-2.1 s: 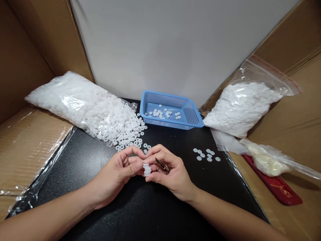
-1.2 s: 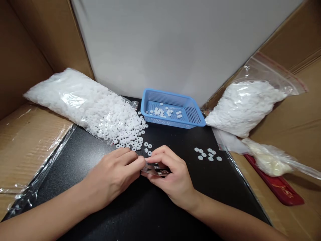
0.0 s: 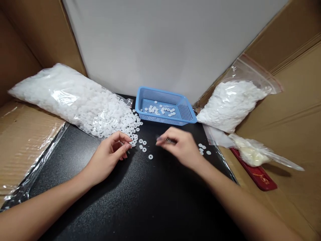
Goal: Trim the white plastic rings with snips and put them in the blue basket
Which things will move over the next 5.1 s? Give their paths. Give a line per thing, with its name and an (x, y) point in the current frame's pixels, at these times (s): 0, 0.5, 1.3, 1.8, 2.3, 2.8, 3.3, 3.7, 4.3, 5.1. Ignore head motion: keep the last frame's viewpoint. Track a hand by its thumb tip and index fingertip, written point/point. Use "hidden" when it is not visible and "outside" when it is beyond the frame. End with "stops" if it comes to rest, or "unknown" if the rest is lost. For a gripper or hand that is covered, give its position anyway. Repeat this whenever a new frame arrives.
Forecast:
small metal snips: (170, 142) (153, 151) (151, 143) (151, 157) (150, 160) (152, 159) (156, 160) (155, 160) (154, 162) (159, 160)
stack of white plastic rings: (159, 140) (144, 150) (140, 142) (141, 161) (135, 156) (137, 159) (140, 163) (139, 165) (139, 168) (143, 165)
left hand: (133, 144)/(131, 144) (132, 146)/(131, 147) (133, 149)/(132, 150) (143, 159)/(143, 148) (138, 152)/(142, 150) (139, 151)/(140, 158) (141, 157)/(139, 155) (141, 157)/(140, 153) (143, 161)/(139, 156) (148, 175)/(146, 156)
right hand: (159, 138)/(159, 139) (145, 152)/(144, 151) (144, 144)/(142, 143) (137, 167)/(138, 163) (134, 163)/(136, 153) (135, 164)/(138, 156) (135, 171)/(138, 159) (136, 175)/(140, 161) (136, 178)/(140, 164) (136, 172)/(145, 160)

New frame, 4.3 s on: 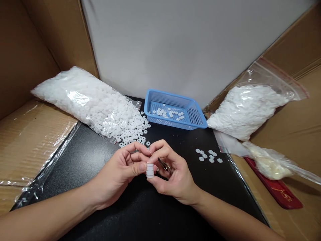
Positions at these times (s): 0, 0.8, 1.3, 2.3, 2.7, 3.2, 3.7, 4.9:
stack of white plastic rings: (150, 170) (154, 167) (151, 162) (150, 163) (150, 164) (151, 166) (152, 168) (151, 165)
left hand: (155, 163)/(150, 157) (159, 177)/(158, 158) (155, 169)/(155, 156) (154, 171)/(153, 157) (156, 172)/(155, 157) (156, 174)/(155, 160) (157, 176)/(158, 163) (153, 170)/(162, 158)
right hand: (146, 179)/(150, 165) (147, 174)/(155, 162) (154, 168)/(160, 153) (167, 165)/(156, 157) (165, 167)/(157, 158) (165, 167)/(155, 159) (165, 167)/(154, 159) (168, 168)/(156, 161)

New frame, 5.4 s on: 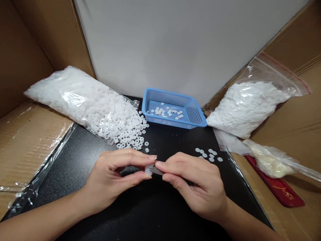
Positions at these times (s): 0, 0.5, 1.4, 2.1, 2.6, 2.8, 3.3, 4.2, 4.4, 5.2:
small metal snips: (158, 170) (158, 170) (163, 167) (156, 168) (154, 169) (155, 170) (156, 171) (170, 159) (166, 163) (158, 170)
stack of white plastic rings: (148, 170) (149, 170) (147, 164) (147, 164) (147, 165) (148, 166) stops
left hand: (150, 175)/(160, 162) (150, 175)/(161, 162) (150, 171)/(155, 157) (151, 173)/(151, 156) (153, 175)/(151, 157) (154, 176)/(152, 159) (154, 177)/(154, 160) (150, 175)/(159, 161) stops
right hand: (164, 172)/(153, 167) (165, 173)/(155, 168) (170, 170)/(161, 160) (164, 174)/(155, 165) (163, 174)/(153, 164) (164, 175)/(154, 165) (164, 177)/(153, 165) (176, 161)/(168, 155) (173, 166)/(163, 160) (166, 173)/(155, 166)

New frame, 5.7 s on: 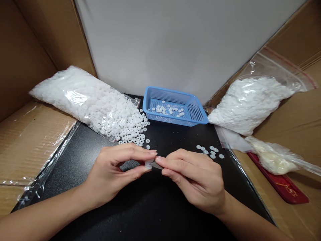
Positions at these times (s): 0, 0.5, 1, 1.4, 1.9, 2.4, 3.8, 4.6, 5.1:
small metal snips: (157, 165) (157, 165) (157, 166) (158, 167) (161, 163) (158, 166) (160, 174) (166, 165) (160, 160)
left hand: (149, 167)/(160, 158) (150, 167)/(161, 157) (150, 167)/(162, 158) (151, 168)/(161, 158) (150, 167)/(157, 154) (149, 169)/(160, 157) (150, 168)/(159, 156) (149, 166)/(158, 158) (148, 157)/(149, 160)
right hand: (165, 167)/(155, 162) (165, 168)/(156, 163) (166, 168)/(154, 163) (167, 167)/(154, 161) (168, 166)/(158, 157) (165, 167)/(155, 161) (170, 177)/(153, 167) (147, 173)/(157, 157) (149, 161)/(150, 159)

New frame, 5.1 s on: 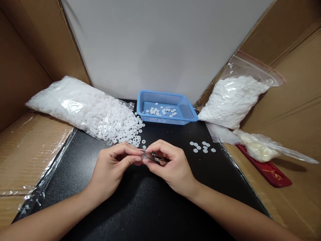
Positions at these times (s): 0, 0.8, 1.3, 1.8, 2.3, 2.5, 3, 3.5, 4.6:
small metal snips: (154, 158) (156, 170) (152, 154) (150, 156) (150, 155) (149, 155) (150, 156) (150, 157) (176, 155)
left hand: (143, 156)/(144, 158) (152, 162)/(149, 147) (142, 154)/(139, 139) (144, 159)/(140, 144) (146, 161)/(143, 147) (147, 161)/(143, 148) (147, 161)/(144, 149) (147, 161)/(144, 149) (147, 165)/(143, 141)
right hand: (145, 160)/(145, 158) (156, 159)/(146, 163) (157, 157)/(149, 138) (155, 157)/(146, 146) (155, 156)/(145, 146) (155, 156)/(145, 146) (155, 156)/(145, 146) (156, 157)/(146, 147) (164, 151)/(158, 149)

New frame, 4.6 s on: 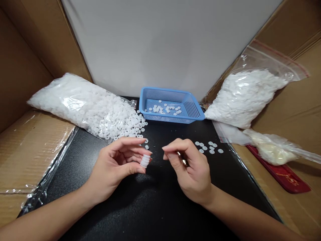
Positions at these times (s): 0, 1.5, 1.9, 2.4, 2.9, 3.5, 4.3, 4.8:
small metal snips: (182, 158) (163, 164) (162, 163) (163, 164) (165, 164) (162, 163) stops
stack of white plastic rings: (145, 161) (147, 167) (148, 167) (148, 168) (148, 170) (147, 168) (147, 169) (148, 172)
left hand: (149, 168)/(145, 142) (151, 164)/(154, 149) (149, 162)/(155, 149) (150, 161)/(156, 148) (151, 163)/(158, 150) (152, 170)/(156, 147) (152, 165)/(156, 145) (142, 154)/(154, 150)
right hand: (167, 152)/(162, 150) (146, 171)/(148, 163) (146, 171)/(147, 164) (146, 171)/(147, 164) (146, 173)/(147, 166) (148, 174)/(147, 167) (146, 173)/(144, 165) (148, 178)/(142, 168)

